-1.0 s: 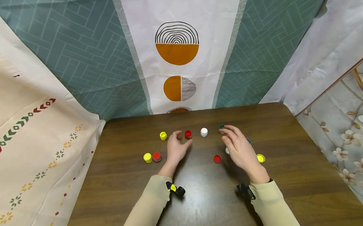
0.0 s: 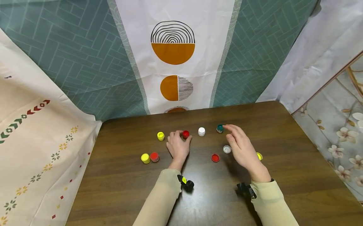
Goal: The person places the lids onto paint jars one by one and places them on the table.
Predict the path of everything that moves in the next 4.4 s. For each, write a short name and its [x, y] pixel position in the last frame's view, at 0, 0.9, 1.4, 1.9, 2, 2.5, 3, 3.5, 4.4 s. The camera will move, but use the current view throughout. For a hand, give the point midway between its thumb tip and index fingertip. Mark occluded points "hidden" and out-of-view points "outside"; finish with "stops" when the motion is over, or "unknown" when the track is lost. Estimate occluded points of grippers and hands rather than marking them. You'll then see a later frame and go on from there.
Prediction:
red paint jar: [185, 134] [171, 142] [168, 144] [164, 142] [164, 142] [167, 143] [168, 144] [171, 145] [181, 152]
red jar lid: [216, 158] [216, 158] [216, 158] [216, 158] [216, 158] [216, 158] [215, 158] [210, 151] [188, 147]
left hand: [185, 134] [172, 141] [167, 146] [163, 142] [163, 142] [165, 144] [166, 145] [169, 146] [180, 153]
right hand: [224, 130] [250, 128] [253, 131] [254, 134] [253, 135] [218, 155] [211, 160] [206, 150] [183, 149]

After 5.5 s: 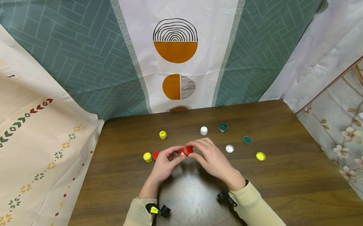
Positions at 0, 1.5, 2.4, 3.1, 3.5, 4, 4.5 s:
left hand: [183, 153] [183, 154] [183, 155] [183, 156] [186, 159] stops
right hand: [185, 152] [187, 154] [192, 150] [188, 155] [189, 157] stops

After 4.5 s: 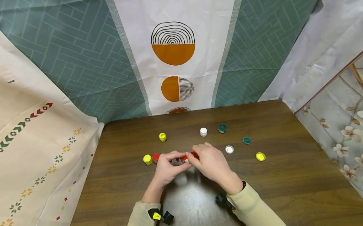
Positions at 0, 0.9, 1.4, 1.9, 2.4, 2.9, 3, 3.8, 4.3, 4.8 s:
red paint jar: [186, 159] [184, 158] [166, 151] [161, 153] [165, 156] [164, 157] stops
red jar lid: [193, 155] [185, 156] [166, 149] [161, 152] [165, 154] stops
left hand: [188, 161] [184, 159] [167, 152] [161, 154] [165, 157] [165, 158] [164, 158] [162, 148] [160, 138] [161, 138]
right hand: [191, 158] [197, 156] [212, 150] [224, 151] [230, 150] [227, 151] [227, 152] [228, 149] [243, 141] [244, 143]

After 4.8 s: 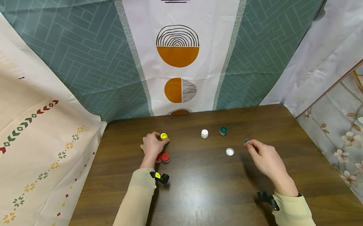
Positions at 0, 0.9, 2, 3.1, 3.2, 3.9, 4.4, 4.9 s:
yellow paint jar: [164, 137] [168, 133] [175, 144] [181, 147] [182, 148] [187, 151] stops
yellow jar lid: [262, 159] [262, 159] [260, 159] [210, 147] [207, 147] [196, 148] [194, 151] [193, 152]
left hand: [163, 138] [169, 134] [173, 146] [178, 149] [179, 149] [185, 152] [186, 154] [187, 155]
right hand: [244, 145] [262, 148] [256, 159] [206, 148] [203, 148] [193, 150] [191, 153] [190, 154]

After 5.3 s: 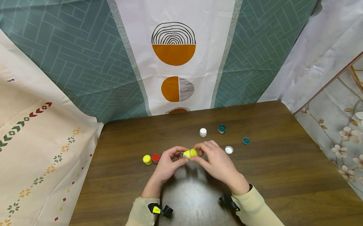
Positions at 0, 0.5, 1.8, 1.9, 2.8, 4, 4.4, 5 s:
yellow paint jar: [188, 154] [188, 154] [187, 155] [187, 155] [186, 154] [189, 154] [188, 153] [172, 147]
yellow jar lid: [193, 153] [193, 153] [192, 152] [193, 152] [190, 152] [195, 150] [194, 151] [174, 145]
left hand: [187, 156] [187, 157] [187, 155] [188, 157] [185, 154] [191, 156] [190, 156] [173, 149]
right hand: [191, 156] [194, 159] [189, 154] [191, 154] [189, 154] [192, 153] [191, 154] [205, 141]

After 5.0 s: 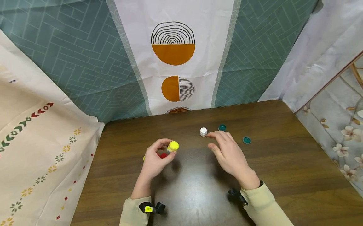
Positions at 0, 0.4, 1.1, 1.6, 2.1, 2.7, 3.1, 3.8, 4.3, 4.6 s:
yellow paint jar: [172, 147] [167, 148] [174, 155] stops
yellow jar lid: [174, 145] [167, 146] [174, 153] stops
white paint jar: [203, 132] [203, 132] [203, 132] [203, 132] [203, 132] [203, 132] [203, 132] [203, 132] [203, 134] [198, 138]
left hand: [173, 148] [168, 148] [174, 155] [173, 157] [173, 155] [185, 142] [198, 138] [203, 131] [202, 135] [199, 139]
right hand: [205, 140] [216, 140] [220, 144] [220, 144] [223, 143] [243, 133] [246, 137] [237, 141] [235, 145] [232, 148]

